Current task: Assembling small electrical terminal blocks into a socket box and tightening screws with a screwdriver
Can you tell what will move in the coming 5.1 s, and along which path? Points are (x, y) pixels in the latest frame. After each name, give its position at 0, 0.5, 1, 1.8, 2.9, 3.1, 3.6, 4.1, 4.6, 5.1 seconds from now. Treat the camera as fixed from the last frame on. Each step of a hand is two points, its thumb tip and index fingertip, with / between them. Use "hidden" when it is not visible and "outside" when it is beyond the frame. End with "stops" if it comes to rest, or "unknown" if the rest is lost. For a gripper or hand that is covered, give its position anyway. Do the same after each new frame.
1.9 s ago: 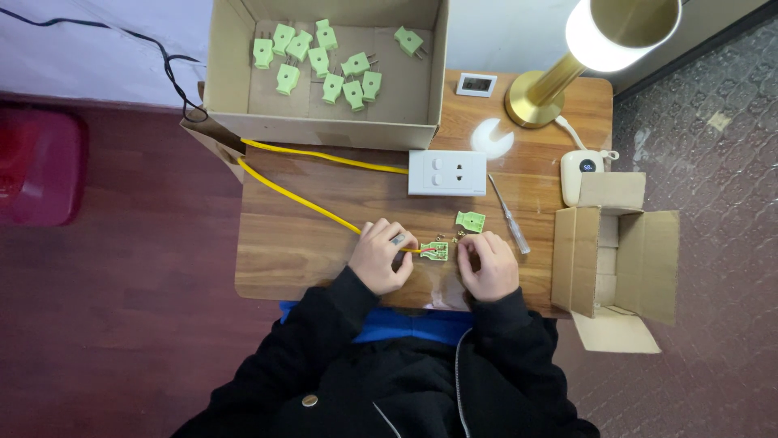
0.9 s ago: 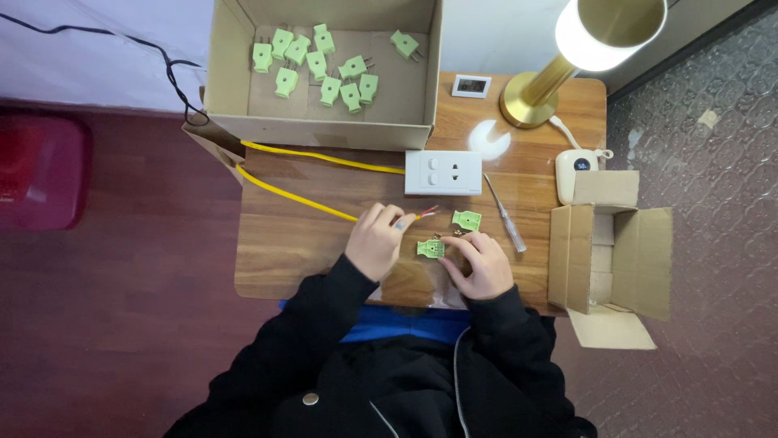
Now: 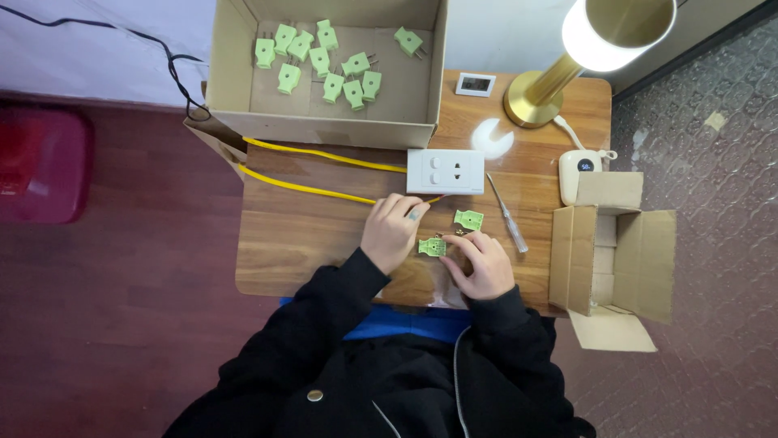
brass plug prong: (461, 231) (461, 231) (461, 231) (461, 231) (461, 231) (458, 233) (446, 240) (442, 242) (449, 241) (449, 242)
left hand: (417, 217)/(427, 208) (434, 256)/(432, 233) stops
right hand: (443, 258)/(444, 238) (456, 245)/(459, 238) (458, 242)/(459, 241) (445, 250)/(446, 249) (470, 234)/(468, 234) (467, 235)/(467, 236) (450, 240)/(451, 240) (442, 246)/(442, 242) (467, 231)/(468, 217) (468, 225)/(470, 210)

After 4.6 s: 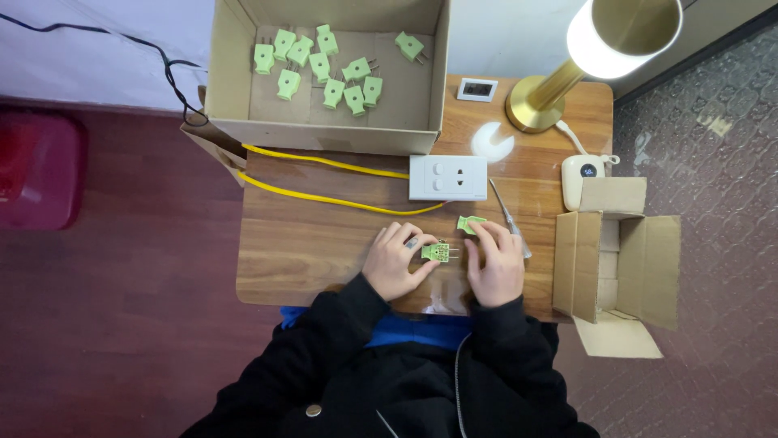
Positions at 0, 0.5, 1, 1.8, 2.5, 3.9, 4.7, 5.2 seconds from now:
green plug cover: (470, 224) (467, 223) (464, 233) (465, 231) (444, 252) (440, 256) (436, 261) (433, 257)
left hand: (437, 263)/(435, 243) (437, 263)/(434, 244) (436, 264)/(434, 245) (437, 264)/(434, 244) (432, 267)/(436, 238) (431, 262)/(433, 253) (425, 250)/(431, 250) (417, 246)/(416, 239)
right hand: (470, 239)/(471, 225) (471, 233)/(473, 218) (470, 239)/(469, 229) (464, 243)/(474, 222) (445, 263)/(449, 241) (446, 263)/(446, 252) (440, 268)/(444, 255) (440, 265)/(444, 252)

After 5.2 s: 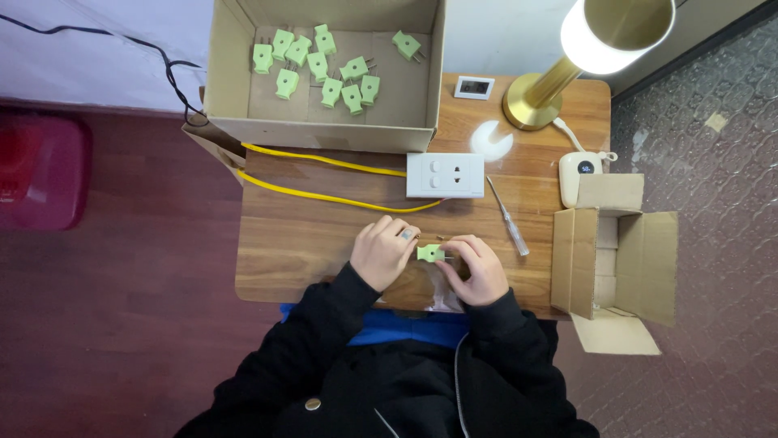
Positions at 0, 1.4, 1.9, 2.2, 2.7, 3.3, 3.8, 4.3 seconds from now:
green plug base: (430, 253) (436, 252) (437, 252) (437, 253) (433, 252) (428, 222) stops
green plug cover: (430, 253) (436, 251) (437, 251) (437, 252) (433, 250) (428, 221) stops
left hand: (414, 243)/(413, 236) (435, 256)/(428, 246) (430, 262)/(423, 254) (429, 262)/(424, 252) (424, 258)/(431, 250) (416, 225)/(426, 216) (423, 226)/(428, 216) (424, 226)/(428, 216)
right hand: (437, 261)/(441, 248) (438, 259)/(441, 244) (438, 259)/(441, 244) (437, 259)/(441, 244) (442, 257)/(446, 241) (451, 242)/(450, 236) (449, 237)/(450, 236) (452, 236)/(453, 236)

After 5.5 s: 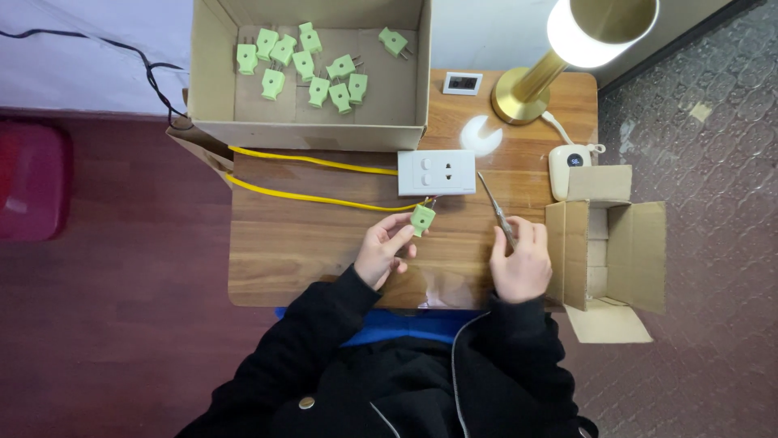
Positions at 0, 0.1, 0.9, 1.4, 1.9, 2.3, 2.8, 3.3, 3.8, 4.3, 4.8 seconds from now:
clear-handled screwdriver: (500, 213) (500, 213) (462, 254) stops
right hand: (495, 230)/(508, 224) (502, 232)/(515, 227) (475, 268)/(476, 261) (472, 267)/(467, 258) (470, 266)/(465, 257) (468, 261)/(462, 245) (472, 268)/(468, 246) (471, 265)/(465, 237) (473, 260)/(462, 238) (473, 259)/(468, 228) (468, 262)/(465, 237)

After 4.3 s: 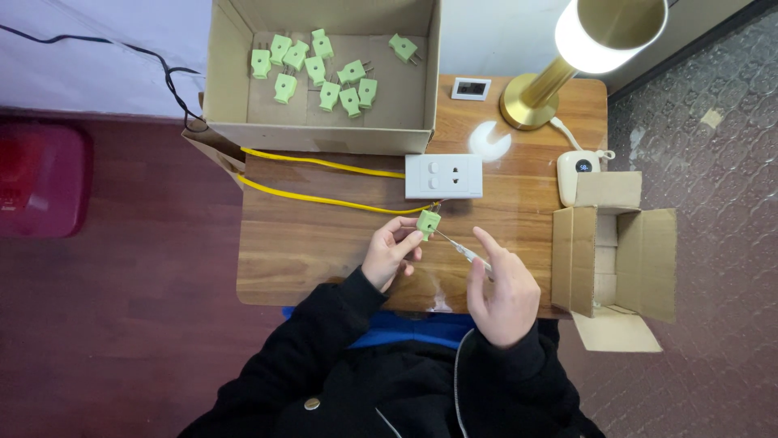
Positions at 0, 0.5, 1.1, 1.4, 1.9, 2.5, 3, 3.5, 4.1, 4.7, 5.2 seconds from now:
clear-handled screwdriver: (466, 252) (462, 253) (464, 258) (462, 255) (457, 252) (457, 251) (456, 248) (457, 249) (499, 243) (486, 233) (486, 230)
right hand: (478, 260)/(473, 230) (473, 264)/(471, 239) (476, 263)/(468, 239) (473, 264)/(474, 257) (474, 260)/(469, 248) (473, 263)/(474, 262) (471, 259)/(479, 265) (476, 258)/(480, 267) (522, 246)/(527, 248) (495, 246)/(504, 242) (494, 247)/(502, 237)

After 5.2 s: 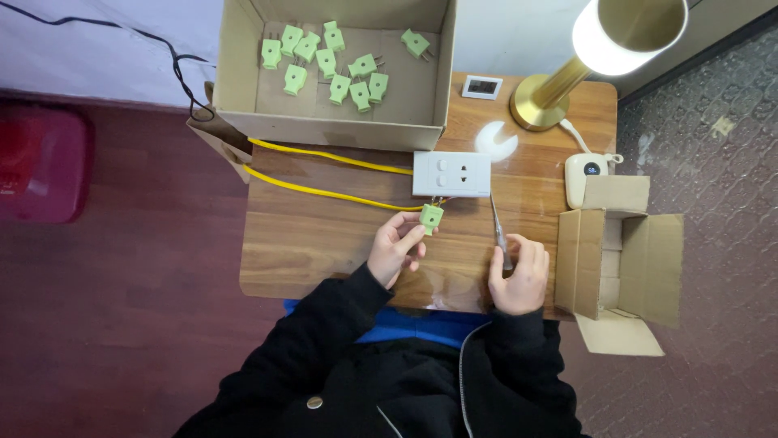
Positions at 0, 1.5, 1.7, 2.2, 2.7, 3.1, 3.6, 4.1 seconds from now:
green plug base: (430, 218) hidden hidden hidden (741, 341) stops
green plug cover: (430, 217) hidden hidden hidden (743, 337) stops
clear-handled screwdriver: (498, 231) (455, 153) stops
left hand: (425, 226)/(429, 217) (573, 181)/(577, 180) (575, 177)/(579, 179) (577, 170)/(592, 158) (361, 190)/(366, 173) (386, 217)/(382, 211) (390, 219)/(390, 217) (365, 61)/(356, 63)
right hand: (499, 248)/(508, 239) (446, 151)/(443, 142) (447, 149)/(444, 142) (453, 154)/(452, 144) (476, 168)/(478, 157) (488, 195)/(489, 186) (500, 232)/(498, 224) (501, 236)/(500, 229)

